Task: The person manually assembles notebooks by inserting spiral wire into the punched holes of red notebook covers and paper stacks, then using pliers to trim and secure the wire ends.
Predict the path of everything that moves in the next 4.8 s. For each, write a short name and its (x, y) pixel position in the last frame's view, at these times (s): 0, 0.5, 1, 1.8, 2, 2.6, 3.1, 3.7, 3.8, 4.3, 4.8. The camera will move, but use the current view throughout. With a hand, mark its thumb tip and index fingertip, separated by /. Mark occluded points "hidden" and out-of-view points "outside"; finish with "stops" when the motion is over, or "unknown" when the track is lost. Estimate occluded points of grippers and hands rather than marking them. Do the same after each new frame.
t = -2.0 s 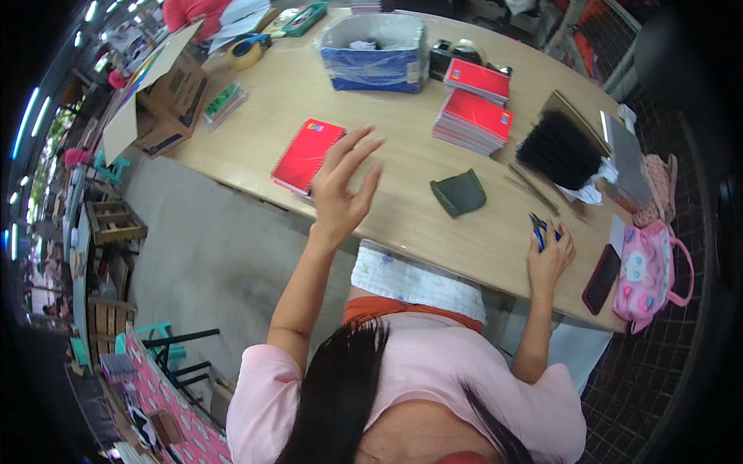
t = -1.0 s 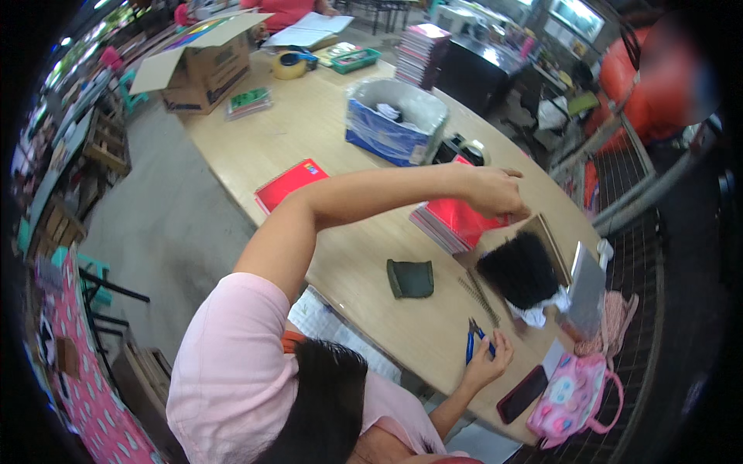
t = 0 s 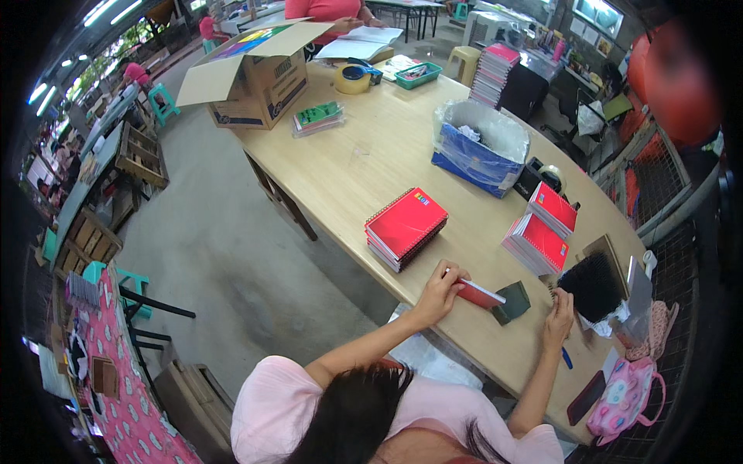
red notebook: (478, 295) (469, 285) (469, 286) (466, 284) (485, 295) (498, 305) (498, 304) (498, 305) (496, 304) (495, 311) (496, 312)
dark green rubber pad: (511, 303) (520, 284) (531, 291) (533, 290) (533, 290) (533, 290) (533, 290) (533, 290) (533, 290) (530, 289) (535, 286)
black spiral wire coil: hidden hidden hidden hidden hidden (527, 318) (526, 320) (523, 319) (520, 317) (527, 335) (527, 341)
left hand: (461, 286)/(468, 277) (448, 281)/(453, 273) (448, 282)/(452, 274) (447, 279)/(450, 271) (460, 285)/(466, 277) (486, 299)/(479, 285) (486, 297)/(479, 284) (487, 298)/(481, 284) (489, 300)/(483, 286) (495, 313)/(487, 290) (494, 315)/(483, 291)
right hand: (549, 300)/(556, 293) (514, 292)/(538, 265) (524, 307)/(547, 292) (534, 309)/(543, 292) (540, 314)/(540, 302) (525, 316)/(525, 308) (518, 320)/(519, 312) (514, 317)/(520, 310) (513, 318)/(518, 310) (522, 303)/(531, 281) (528, 297)/(530, 280)

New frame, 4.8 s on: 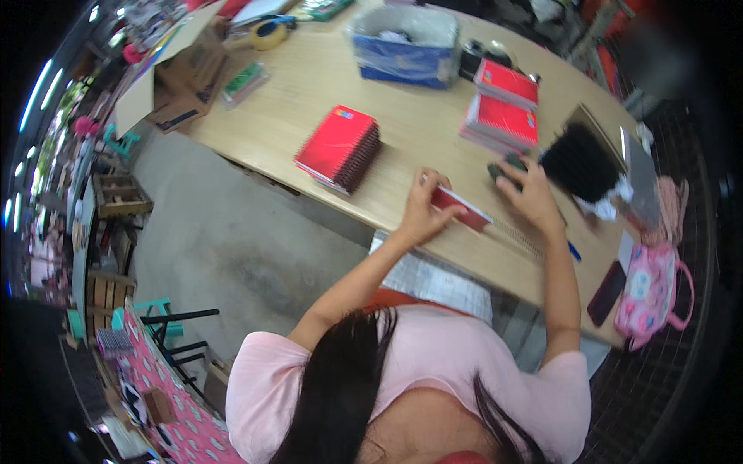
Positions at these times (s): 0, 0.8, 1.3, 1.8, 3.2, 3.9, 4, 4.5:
red notebook: (461, 209) (463, 214) (461, 213) (460, 213) (470, 228) (453, 232) (453, 231) (443, 173)
blue-handled pliers: (574, 251) (574, 251) (574, 251) (574, 251) (562, 235) (485, 189) (484, 194) (512, 198)
dark green rubber pad: (507, 171) (506, 203) (488, 204) (481, 196) (471, 175) stops
black spiral wire coil: (514, 235) (509, 230) (497, 234) (479, 219) (482, 215) (469, 219) (470, 219) (467, 170)
left hand: (467, 213)/(446, 189) (466, 216)/(446, 192) (465, 214)/(445, 188) (438, 191)/(430, 163) (451, 198)/(438, 159) (441, 200)/(427, 157) (441, 200)/(427, 156) (444, 221)/(448, 195)
right hand: (503, 186)/(501, 167) (505, 211)/(491, 204) (485, 201)/(479, 200) (479, 193)/(472, 189) (550, 242)/(566, 229) (479, 203)/(468, 180) (479, 206)/(472, 183) (509, 206)/(505, 185)

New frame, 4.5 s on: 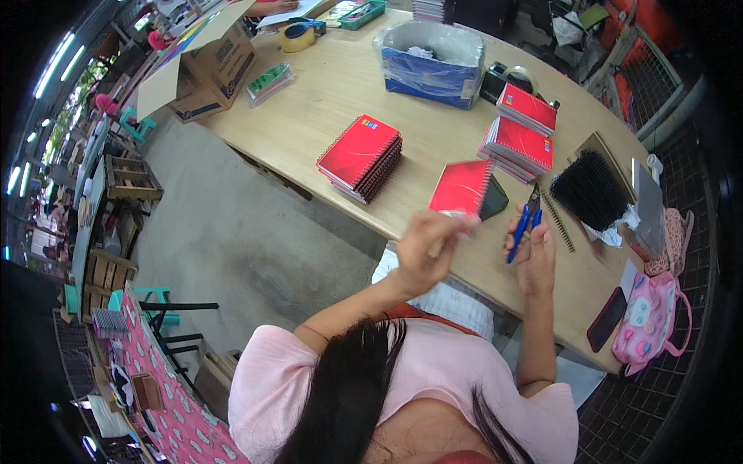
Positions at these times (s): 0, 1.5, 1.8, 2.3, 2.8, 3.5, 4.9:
red notebook: (461, 190) (458, 256) (456, 253) (453, 251) (473, 234) (465, 54) (489, 238)
blue-handled pliers: (527, 218) (498, 222) (508, 217) (504, 214) (517, 216) (530, 246) (528, 247)
black spiral wire coil: (484, 189) (473, 253) (472, 245) (470, 245) (491, 226) (464, 40) (482, 231)
left hand: (458, 236)/(465, 212) (457, 221)/(468, 201) (456, 215)/(459, 196) (455, 214)/(459, 197) (474, 192)/(477, 176) (437, 38)/(433, 35) (489, 209)/(511, 193)
right hand: (520, 226)/(518, 206) (487, 233)/(498, 209) (494, 224)/(499, 192) (496, 216)/(494, 191) (504, 228)/(509, 200) (520, 254)/(539, 237) (516, 242)/(529, 229)

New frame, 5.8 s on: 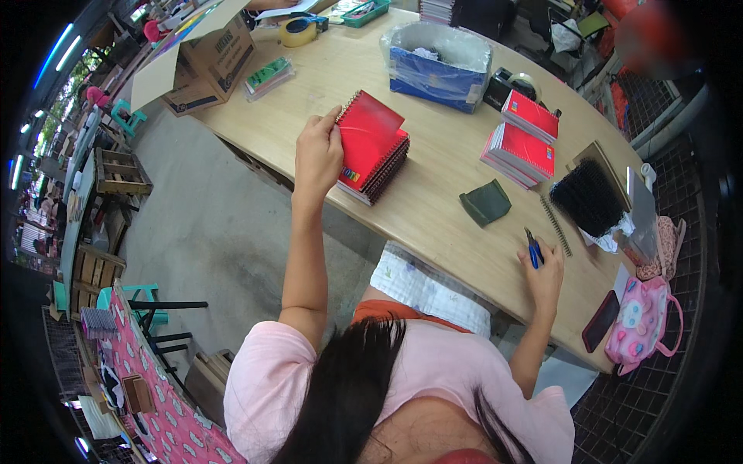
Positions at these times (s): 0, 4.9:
blue-handled pliers: (534, 248) (582, 266)
black spiral wire coil: (345, 113) (348, 131)
left hand: (336, 125)/(339, 106) (332, 258)/(348, 242)
right hand: (524, 252)/(540, 239) (647, 355)/(682, 338)

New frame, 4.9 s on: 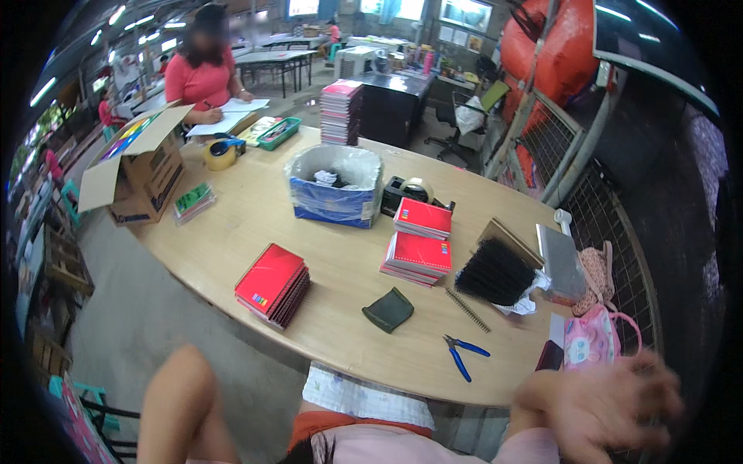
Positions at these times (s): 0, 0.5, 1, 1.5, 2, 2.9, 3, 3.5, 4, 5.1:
red notebook: (423, 251) (432, 250) (435, 256) (420, 317) (385, 337) (390, 335) (392, 334) (390, 336) (391, 336) (385, 346)
blue-handled pliers: (461, 351) (477, 346) (493, 342) (493, 350) stops
black spiral wire coil: (468, 310) (468, 310) (468, 310) (468, 310) (451, 302) (435, 332) (435, 333) (423, 336) hidden (427, 350)
left hand: (240, 377)/(252, 364) (441, 271)/(452, 266) (441, 266)/(452, 268) (375, 307)/(413, 274) (372, 337)/(371, 328) (382, 332)/(375, 321) (382, 332)/(374, 321) (382, 334)/(374, 323) (388, 334)/(381, 323) (387, 335)/(380, 325)
right hand: (564, 398)/(605, 365) (465, 358)/(473, 347) (478, 357)/(487, 344) (462, 314)/(468, 304) (461, 319)/(456, 305) (427, 337)/(424, 329) (427, 336)/(424, 329) (419, 342)/(422, 334) (417, 340)/(420, 328) (415, 313)/(416, 296)

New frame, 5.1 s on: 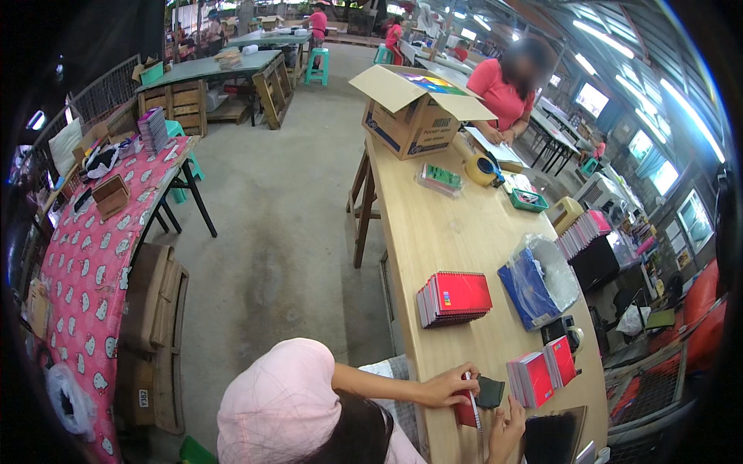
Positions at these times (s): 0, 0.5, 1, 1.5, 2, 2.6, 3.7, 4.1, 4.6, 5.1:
dark green rubber pad: (490, 392) (487, 392) (498, 433) (496, 429) (487, 429) (520, 439) (503, 422) (498, 421) (531, 460) (498, 427)
left hand: (468, 403)/(475, 393) (460, 410)/(467, 391) (469, 418)/(479, 399) (472, 415)/(481, 399) (472, 414)/(477, 402) (474, 416)/(478, 405) (470, 409)/(474, 399) (472, 407)/(476, 398) stops
right hand: (499, 409)/(509, 400) (471, 403)/(486, 382) (510, 432)/(502, 419) (508, 432)/(504, 419) (501, 429)/(503, 415) (526, 437)/(527, 423) (509, 428)/(497, 416) (518, 430)/(498, 415) (548, 460)/(533, 446) (499, 426)/(491, 416)

